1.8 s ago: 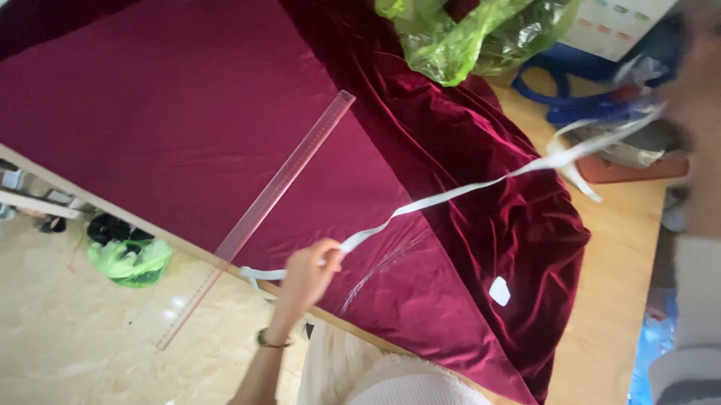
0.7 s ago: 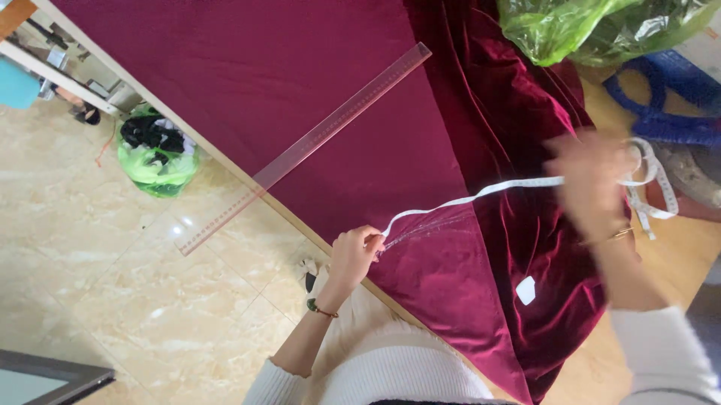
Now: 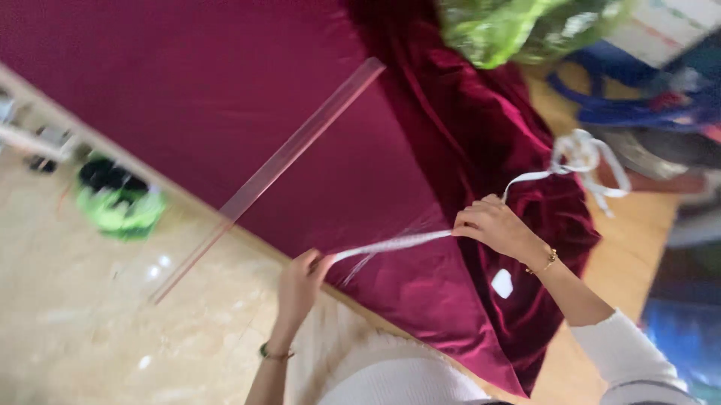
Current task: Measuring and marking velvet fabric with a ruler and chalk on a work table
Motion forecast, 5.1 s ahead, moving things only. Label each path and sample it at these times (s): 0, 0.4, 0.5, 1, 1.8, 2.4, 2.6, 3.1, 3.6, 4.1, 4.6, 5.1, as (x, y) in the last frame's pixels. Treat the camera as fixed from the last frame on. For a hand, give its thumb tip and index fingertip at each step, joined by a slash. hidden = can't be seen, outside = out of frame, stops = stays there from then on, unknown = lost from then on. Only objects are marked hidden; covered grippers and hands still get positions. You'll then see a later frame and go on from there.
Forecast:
white measuring tape: (507, 189) (522, 212) (524, 193) (489, 224) (486, 229) (495, 229) (496, 230) (497, 230) (498, 228) (502, 226) (502, 225) (508, 224)
left hand: (333, 258)/(327, 262) (344, 260)/(340, 264) (352, 261)/(349, 261) (351, 278)/(344, 271) (330, 296)/(326, 287) (343, 287)/(341, 286) (342, 286)/(340, 287) (341, 289)/(341, 294) (354, 273)/(352, 269) (369, 254)/(366, 262) (369, 252)/(365, 263) (362, 254)/(364, 260)
right hand: (452, 233)/(459, 229) (528, 208)/(528, 207) (529, 199)/(529, 185) (353, 268)/(357, 267) (344, 277)/(349, 278) (365, 260)/(370, 259) (371, 256)/(374, 255) (373, 252)/(374, 252) (372, 252)/(379, 252) (397, 237)/(398, 236) (418, 228)/(417, 227) (435, 227)/(420, 224)

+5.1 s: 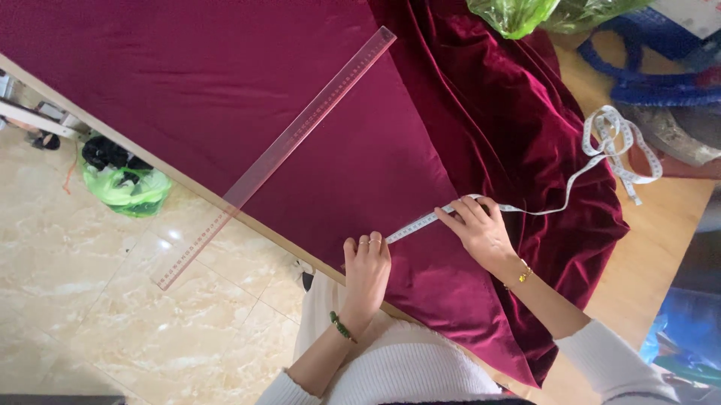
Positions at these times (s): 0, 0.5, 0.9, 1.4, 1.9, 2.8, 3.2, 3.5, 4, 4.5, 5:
white measuring tape: (534, 213) (532, 212) (547, 208) (542, 213) (541, 211) (544, 210) (523, 210) (547, 211) (567, 117) (583, 124) (583, 124)
transparent pink ruler: (276, 155) (276, 155) (276, 155) (276, 155) (276, 155) (276, 155) (276, 155) (276, 155) (268, 136) (129, 41) (285, 73)
white tailor's chalk: (521, 270) (521, 270) (521, 270) (520, 276) (438, 209) (460, 198) (515, 170) (469, 200) (516, 135) (242, 212) (350, 174)
left hand: (377, 242)/(379, 247) (421, 235)/(429, 222) (417, 235)/(427, 219) (424, 244)/(424, 220) (425, 244)/(425, 220) (425, 248)/(423, 221) (381, 257)/(380, 236) (243, 240)/(212, 221) (199, 224)/(198, 218) (232, 161)/(223, 156) (249, 139)/(237, 101)
right hand: (454, 214)/(438, 210) (462, 214)/(438, 209) (526, 221)/(516, 212) (505, 270)/(516, 268) (435, 212)/(433, 199) (462, 192)/(463, 190) (518, 166)/(520, 170) (475, 189)/(473, 195) (532, 144)/(528, 146) (256, 208)/(260, 213) (360, 175)/(359, 178)

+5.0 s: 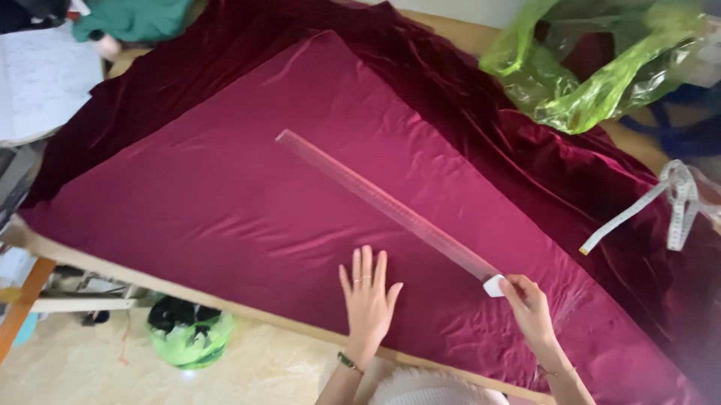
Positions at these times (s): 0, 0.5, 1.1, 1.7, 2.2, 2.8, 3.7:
white measuring tape: (669, 182) (669, 182) (669, 182) (669, 182) (677, 182) (543, 202) (475, 213)
transparent pink ruler: (392, 209) (400, 185) (335, 184) (344, 195) (343, 210) stops
white tailor's chalk: (495, 286) (495, 270) (422, 288) (437, 298) stops
left hand: (401, 283)/(385, 254) (396, 287)/(397, 249) (342, 244)/(341, 209) (389, 254)/(391, 228) (399, 249)/(400, 237) (416, 169)/(417, 175) (350, 71)/(335, 60)
right hand: (501, 283)/(497, 284) (501, 266)/(498, 274) (421, 280)/(419, 286) (481, 272)/(479, 265) (618, 227)/(609, 224) (442, 199)/(442, 212) (535, 287)/(526, 293)

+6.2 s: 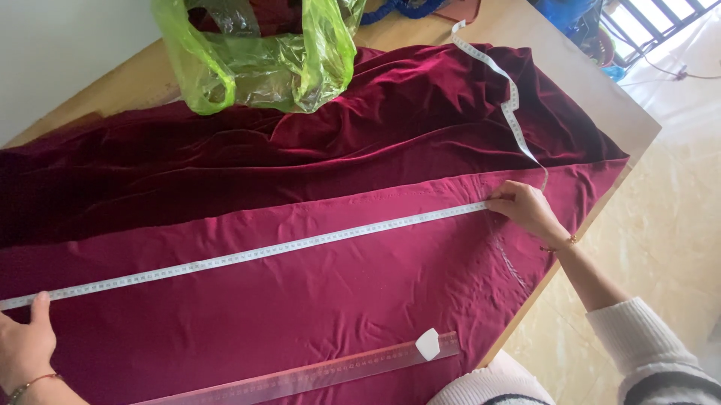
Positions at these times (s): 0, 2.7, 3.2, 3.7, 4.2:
white measuring tape: (383, 226) (330, 238) (367, 217) (380, 216) (378, 212)
left hand: (40, 293)/outside (29, 314)/outside (279, 350)/(237, 333) (345, 298)/(312, 272) (345, 289)/(311, 264)
right hand: (488, 205)/(491, 203) (525, 176)/(500, 176) (477, 197)/(486, 194) (476, 197)/(484, 193) (485, 188)/(486, 189)

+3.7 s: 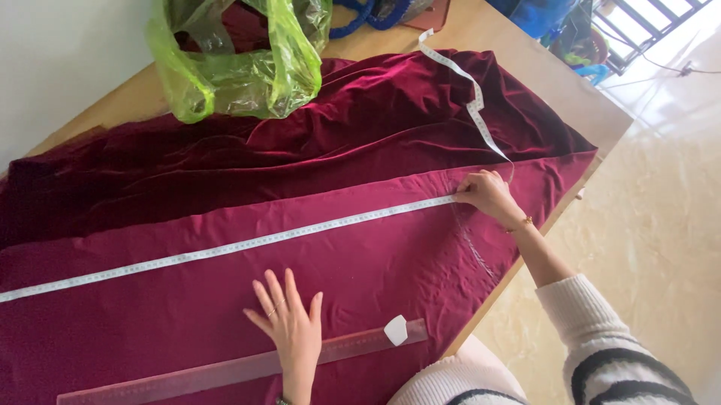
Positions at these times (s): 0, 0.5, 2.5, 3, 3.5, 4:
white measuring tape: (360, 218) (356, 214) hidden (282, 236) (299, 233) (346, 213)
left hand: (320, 296)/(287, 271) (320, 287)/(287, 263) (22, 300)/outside (48, 277)/outside (53, 277)/outside (139, 251)/(118, 247)

